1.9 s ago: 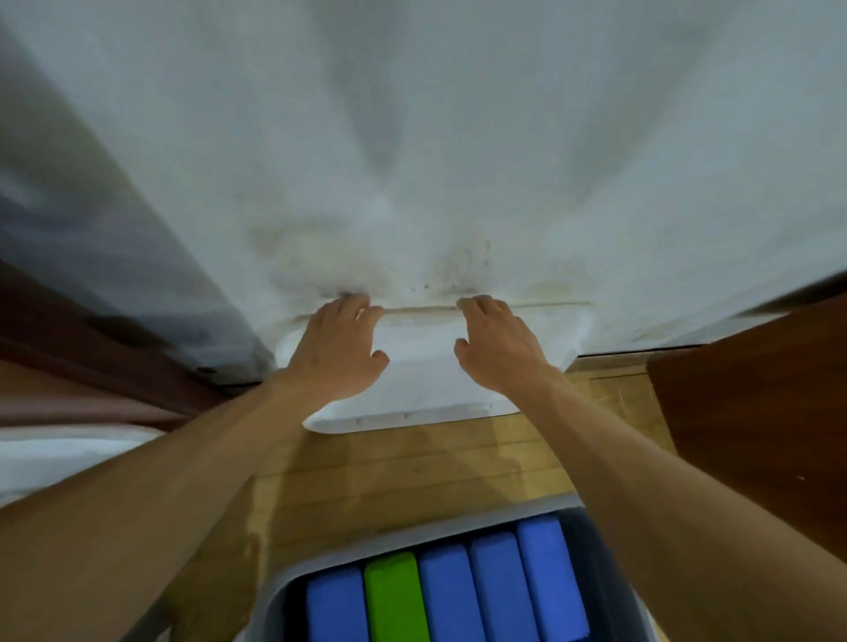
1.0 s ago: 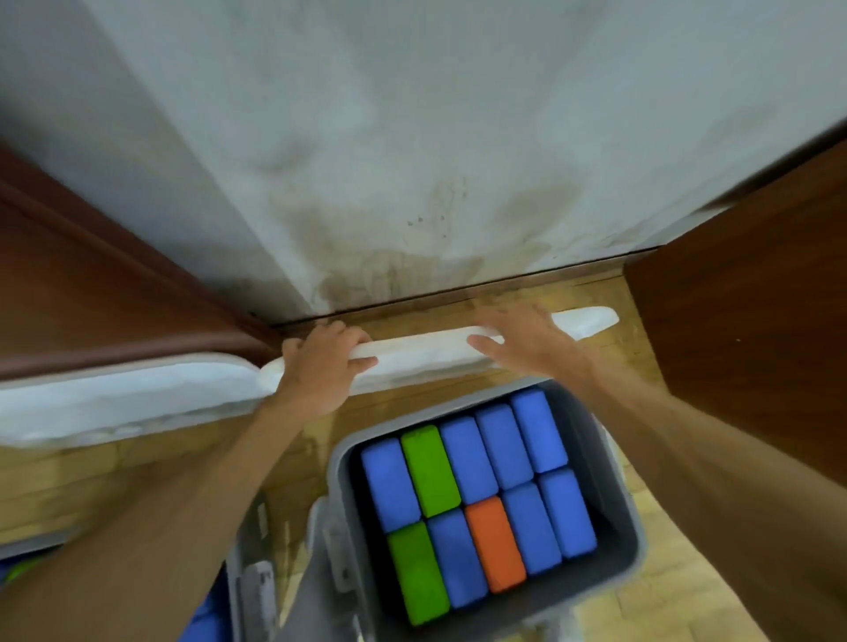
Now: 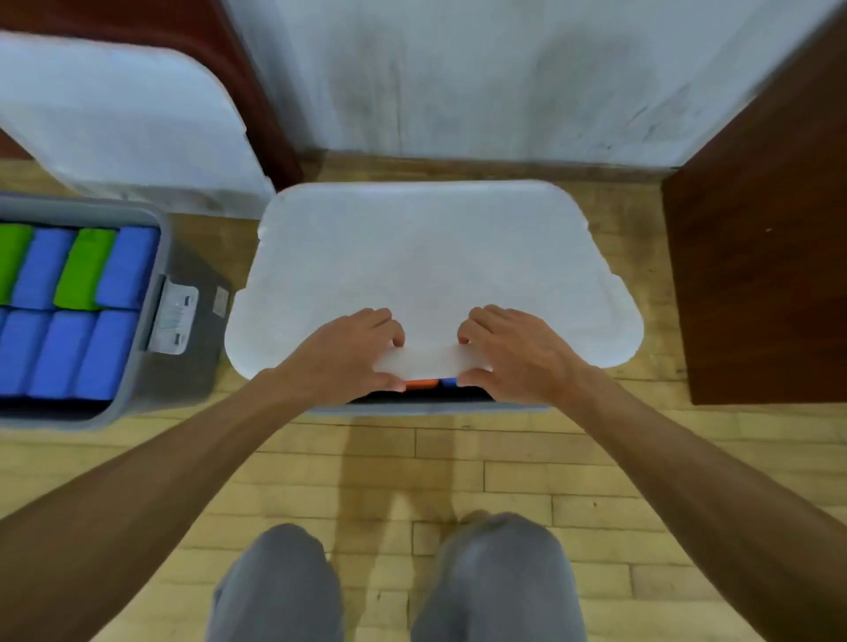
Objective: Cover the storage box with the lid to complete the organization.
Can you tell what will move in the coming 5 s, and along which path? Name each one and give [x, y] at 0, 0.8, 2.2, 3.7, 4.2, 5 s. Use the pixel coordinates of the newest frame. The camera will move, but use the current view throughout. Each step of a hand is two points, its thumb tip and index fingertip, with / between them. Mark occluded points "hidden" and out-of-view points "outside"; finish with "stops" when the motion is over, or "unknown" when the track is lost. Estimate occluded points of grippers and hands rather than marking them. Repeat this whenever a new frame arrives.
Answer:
white plastic box lid: [426, 271] [409, 304] [435, 297] [400, 299] [429, 287] [429, 287]
left hand: [409, 383]/[401, 344] [388, 417]/[385, 396] [268, 327]/[263, 318] [454, 376]/[470, 334] [452, 362]/[462, 344] unknown
right hand: [460, 379]/[468, 343] [418, 425]/[434, 402] [329, 351]/[330, 315] [559, 315]/[568, 312] [525, 343]/[526, 319] unknown

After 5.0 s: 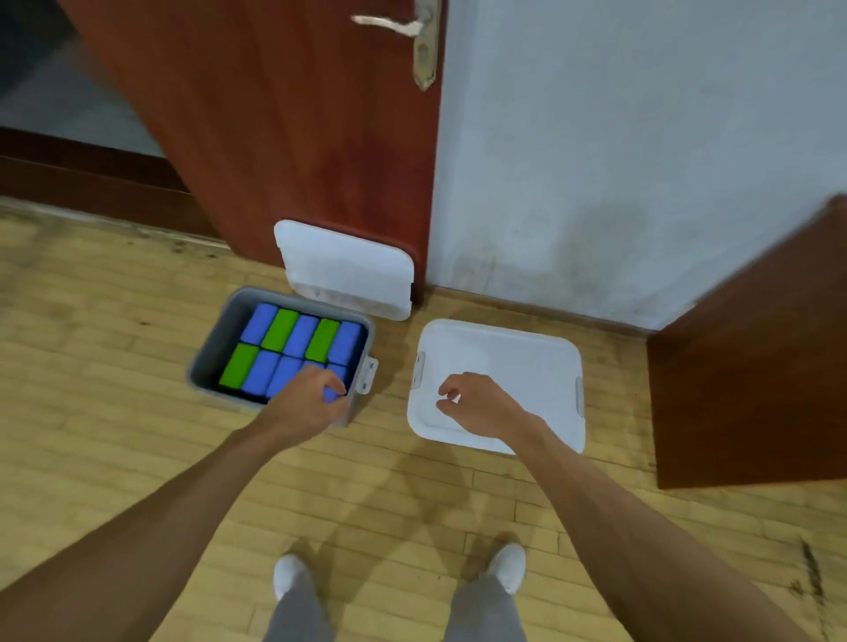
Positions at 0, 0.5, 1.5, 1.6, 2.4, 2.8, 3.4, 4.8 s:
white plastic box lid: [347, 270] [347, 270] [350, 268] [352, 272] [327, 281] [295, 298] [282, 342] [292, 357]
left hand: [347, 399]/[345, 397] [195, 321]/[200, 321] [333, 238]/[338, 230] [338, 244]/[342, 230] [310, 248]/[310, 251] [249, 276]/[263, 271] [238, 380]/[250, 370] [198, 363]/[193, 358]
right hand: [440, 398]/[441, 391] [290, 334]/[299, 340] [369, 247]/[373, 241] [369, 252]/[373, 243] [329, 254]/[336, 252] [283, 283]/[293, 281] [275, 390]/[283, 376] [224, 374]/[235, 356]

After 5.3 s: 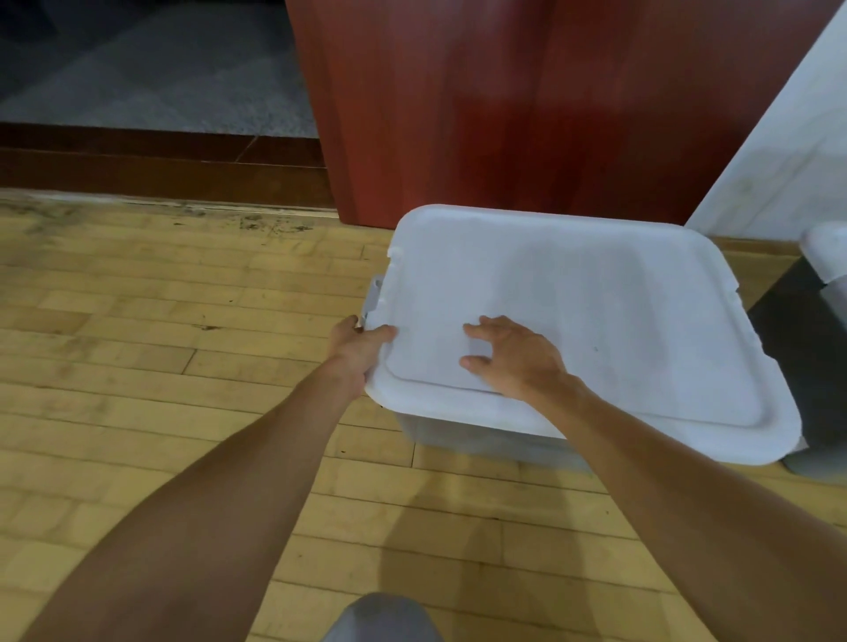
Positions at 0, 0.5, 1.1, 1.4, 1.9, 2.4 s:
left hand: [400, 328]/[365, 320] [395, 327]/[375, 296] [495, 344]/[503, 328] [687, 379]/[679, 351] [696, 400]/[689, 347] [688, 396]/[684, 349]
right hand: [463, 355]/[467, 320] [462, 354]/[464, 318] [559, 346]/[544, 337] [759, 353]/[771, 349] [740, 346]/[754, 354] [751, 341]/[756, 353]

